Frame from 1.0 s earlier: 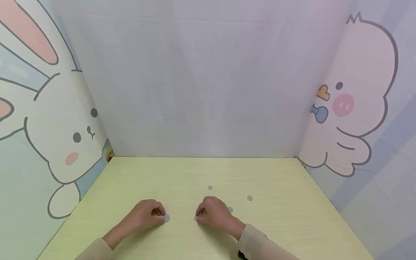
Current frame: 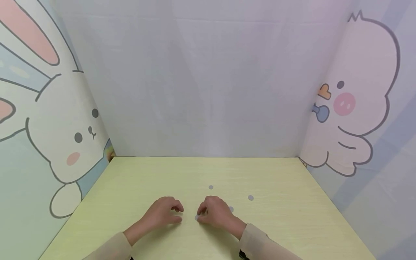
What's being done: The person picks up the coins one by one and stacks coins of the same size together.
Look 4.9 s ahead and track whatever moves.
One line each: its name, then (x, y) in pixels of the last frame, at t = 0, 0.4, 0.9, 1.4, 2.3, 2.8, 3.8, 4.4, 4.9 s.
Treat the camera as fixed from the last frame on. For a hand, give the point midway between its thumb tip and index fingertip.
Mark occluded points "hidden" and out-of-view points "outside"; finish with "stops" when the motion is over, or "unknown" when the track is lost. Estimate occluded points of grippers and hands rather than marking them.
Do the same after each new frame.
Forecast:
left hand: (180, 220) (186, 222) (191, 222) (193, 222) stops
right hand: (197, 221) (197, 221) (198, 222) (197, 222) (197, 222) (197, 222) (217, 197) (214, 189) (212, 190)

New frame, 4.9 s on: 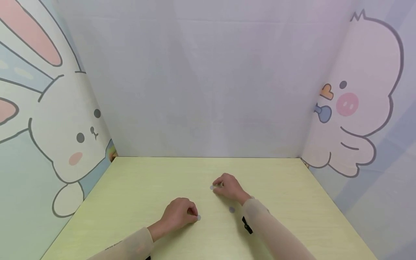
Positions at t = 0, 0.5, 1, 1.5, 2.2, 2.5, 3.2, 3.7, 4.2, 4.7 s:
small silver coin: (212, 187) (213, 187) (212, 187) (212, 188) (213, 189) (213, 190) (214, 196) (214, 204) (211, 209) (207, 212)
right hand: (213, 190) (213, 190) (212, 190) (212, 191) (213, 191) (213, 192) (214, 198) (215, 206) (212, 212) (207, 215)

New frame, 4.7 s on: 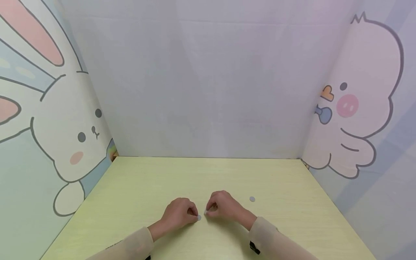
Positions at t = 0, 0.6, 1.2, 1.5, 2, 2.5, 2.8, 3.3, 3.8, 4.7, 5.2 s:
small silver coin: (206, 212) (203, 213) (200, 216) stops
right hand: (206, 215) (203, 217) (199, 220) stops

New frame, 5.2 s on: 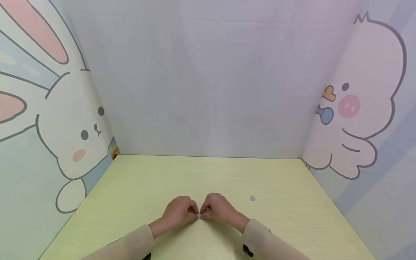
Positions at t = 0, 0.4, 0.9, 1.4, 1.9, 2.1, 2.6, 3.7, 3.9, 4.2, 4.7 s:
right hand: (199, 219) (199, 219) (201, 219) (207, 214) (217, 208) (222, 205) (232, 202) (234, 212) stops

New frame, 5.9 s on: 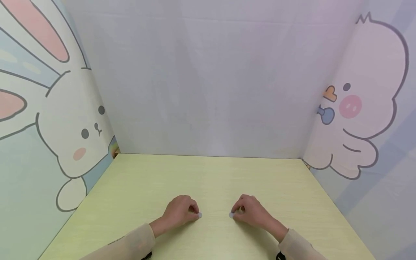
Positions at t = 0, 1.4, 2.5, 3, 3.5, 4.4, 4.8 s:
left hand: (199, 220) (198, 220) (200, 216) (213, 216) (223, 217) (230, 218) (232, 218)

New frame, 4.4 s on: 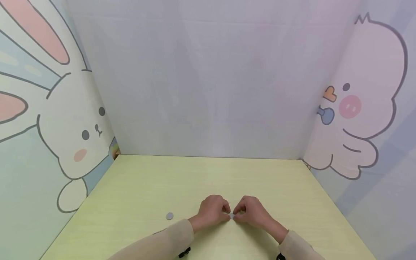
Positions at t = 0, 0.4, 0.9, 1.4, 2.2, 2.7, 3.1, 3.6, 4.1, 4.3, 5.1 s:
right hand: (235, 220) (235, 220) (236, 217) (252, 202) stops

